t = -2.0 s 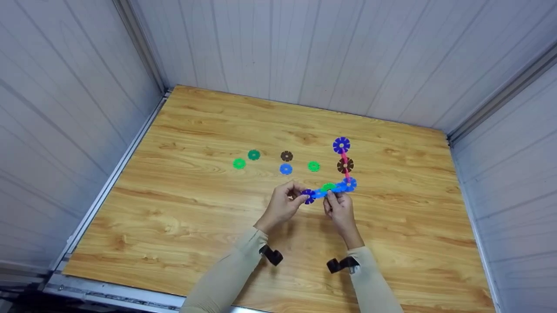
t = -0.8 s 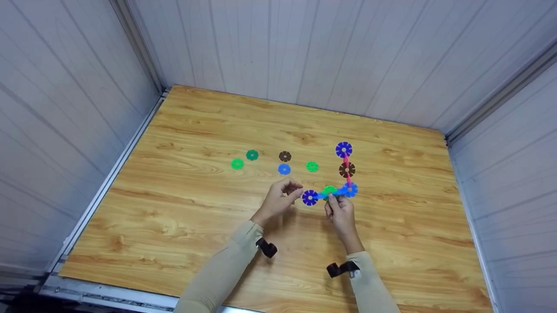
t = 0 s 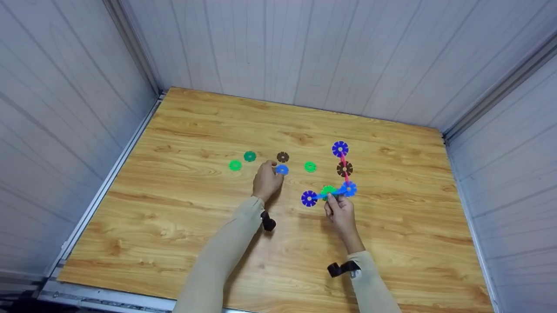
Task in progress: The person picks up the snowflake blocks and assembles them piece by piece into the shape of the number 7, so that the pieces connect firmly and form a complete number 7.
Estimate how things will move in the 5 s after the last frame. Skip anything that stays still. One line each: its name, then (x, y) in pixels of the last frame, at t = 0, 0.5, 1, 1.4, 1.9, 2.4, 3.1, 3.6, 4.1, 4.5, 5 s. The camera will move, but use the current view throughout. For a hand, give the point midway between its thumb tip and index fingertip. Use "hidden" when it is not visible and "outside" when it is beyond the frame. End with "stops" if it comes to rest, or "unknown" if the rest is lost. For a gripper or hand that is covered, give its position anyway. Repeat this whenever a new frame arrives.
light blue snowflake block: (282, 170) (282, 170) (278, 174) (284, 184) (291, 193) (293, 195) (295, 194) (296, 197) (299, 196) stops
left hand: (276, 167) (279, 168) (274, 172) (279, 183) (286, 192) (289, 194) (292, 195) (293, 198) (296, 196) (291, 193) (267, 177)

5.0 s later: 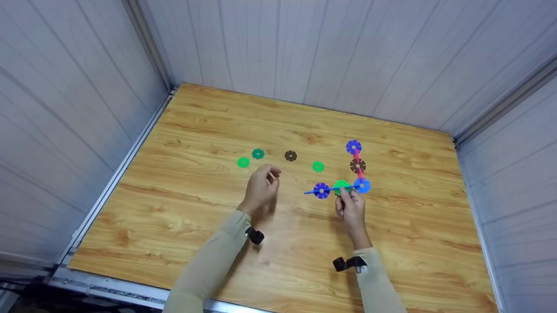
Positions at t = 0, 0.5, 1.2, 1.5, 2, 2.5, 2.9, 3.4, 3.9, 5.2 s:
bright green snowflake block: (243, 163) (243, 163) (243, 161) (244, 162) (249, 167) (277, 176) (293, 182) (296, 183) (299, 185) (300, 190)
left hand: (276, 175) (257, 165) (244, 157) (244, 159) (248, 162) (274, 171) (289, 177) (294, 177) (296, 182) (295, 188)

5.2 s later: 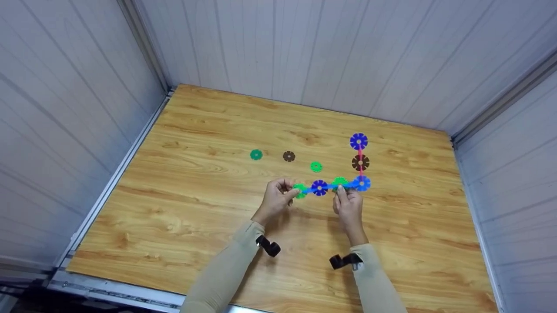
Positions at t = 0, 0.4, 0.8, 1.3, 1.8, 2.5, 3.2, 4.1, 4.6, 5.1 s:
light blue snowflake block: (309, 190) (308, 188) (307, 187) (307, 189) (310, 189) (309, 187) (314, 183) stops
bright green snowflake block: (299, 190) (299, 188) (297, 188) (298, 189) (300, 191) (299, 188) (305, 184) stops
dark green snowflake block: (256, 155) (256, 155) (256, 155) (256, 155) (256, 155) (257, 155) (274, 167) (291, 177) (291, 178) (296, 180)
left hand: (294, 188) (292, 186) (287, 175) (260, 157) (253, 150) (256, 153) (271, 166) (287, 179) (287, 180) (291, 182)

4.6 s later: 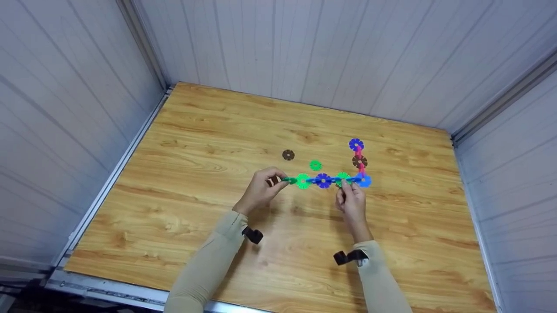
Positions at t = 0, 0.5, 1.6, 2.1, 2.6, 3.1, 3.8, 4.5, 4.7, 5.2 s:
multicolored snowflake block assembly: (362, 181) (364, 180) (376, 182) (381, 182) stops
light blue snowflake block: (313, 181) (314, 182) (328, 180) (332, 181) (334, 182) (331, 182) (334, 177) (331, 178) stops
bright green snowflake block: (303, 182) (304, 183) (318, 180) (323, 182) (324, 182) (321, 183) (324, 175) (321, 177) stops
dark green snowflake block: (289, 180) (293, 182) (309, 180) (312, 181) (314, 181) (311, 182) (314, 173) (311, 176) stops
brown snowflake block: (288, 155) (288, 155) (288, 155) (288, 155) (289, 154) (286, 159) (294, 168) (298, 174) stops
left hand: (285, 181) (289, 183) (298, 174) (287, 158) (286, 150) (285, 157) (292, 163) (296, 167) (294, 168) (295, 172)
right hand: (341, 184) (340, 181) (354, 183) (358, 183) (359, 184) (356, 185) stops

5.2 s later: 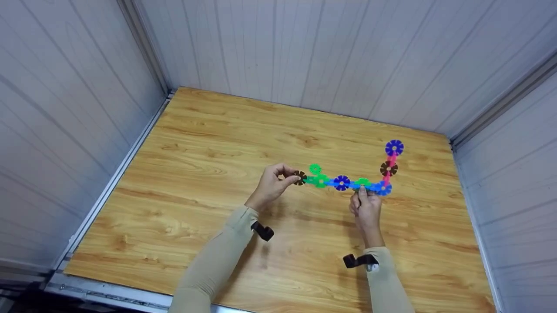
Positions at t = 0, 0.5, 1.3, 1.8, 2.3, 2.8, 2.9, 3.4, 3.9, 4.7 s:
multicolored snowflake block assembly: (383, 188) (380, 187) (386, 188) (388, 182) (393, 173) (396, 175) (396, 175) (397, 174) stops
light blue snowflake block: (331, 183) (327, 184) (333, 186) (336, 184) (342, 187) (344, 187) (343, 189) (347, 192) (346, 193) (348, 187)
bright green snowflake block: (320, 181) (317, 183) (323, 186) (325, 185) (331, 189) (333, 190) (333, 192) (336, 195) (337, 197) (337, 190)
dark green snowflake block: (311, 180) (308, 182) (314, 185) (316, 185) (322, 191) (323, 192) (324, 194) (327, 199) (327, 200) (328, 193)
brown snowflake block: (298, 178) (298, 181) (304, 184) (305, 184) (312, 193) (314, 194) (313, 196) (316, 200) (317, 203) (317, 193)
bright green snowflake block: (315, 170) (315, 170) (315, 170) (315, 170) (315, 170) (315, 170) (315, 170) (315, 169) (313, 171) (307, 182)
left hand: (295, 174) (294, 177) (298, 180) (301, 181) (306, 187) (307, 173) (308, 171) (312, 165) (311, 169) (302, 180)
right hand: (358, 191) (355, 191) (360, 192) (338, 189) (345, 187) (347, 189) (348, 190) (350, 193) (350, 194) (351, 189)

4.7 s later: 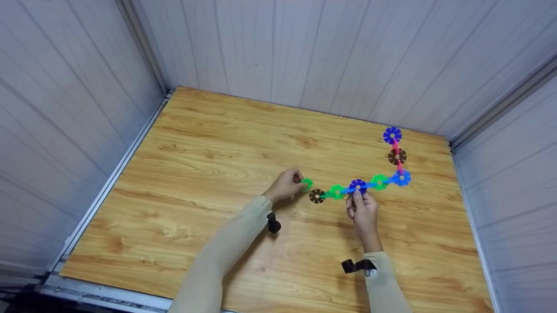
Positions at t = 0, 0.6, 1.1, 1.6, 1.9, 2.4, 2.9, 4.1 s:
multicolored snowflake block assembly: (401, 177) (404, 180) (404, 180) (401, 179) (400, 176) (402, 173) (405, 176) (347, 169)
light blue snowflake block: (347, 190) (349, 186) (350, 187) (348, 187) (349, 186) (350, 184) (349, 185) (328, 211)
bright green snowflake block: (337, 192) (339, 188) (339, 188) (337, 188) (338, 189) (340, 187) (339, 188) (323, 221)
dark green snowflake block: (327, 195) (328, 189) (329, 188) (327, 188) (329, 191) (330, 190) (329, 191) (318, 231)
brown snowflake block: (317, 196) (318, 190) (318, 188) (317, 189) (318, 191) (320, 193) (319, 194) (314, 240)
bright green snowflake block: (306, 184) (299, 184) (303, 189) (301, 191) (306, 193) (309, 195) (309, 197) (309, 252)
left hand: (302, 182) (298, 183) (300, 188) (299, 191) (301, 194) (303, 196) (303, 198) (296, 176)
right hand: (350, 192) (351, 187) (352, 186) (350, 186) (351, 187) (352, 186) (350, 186) (334, 208)

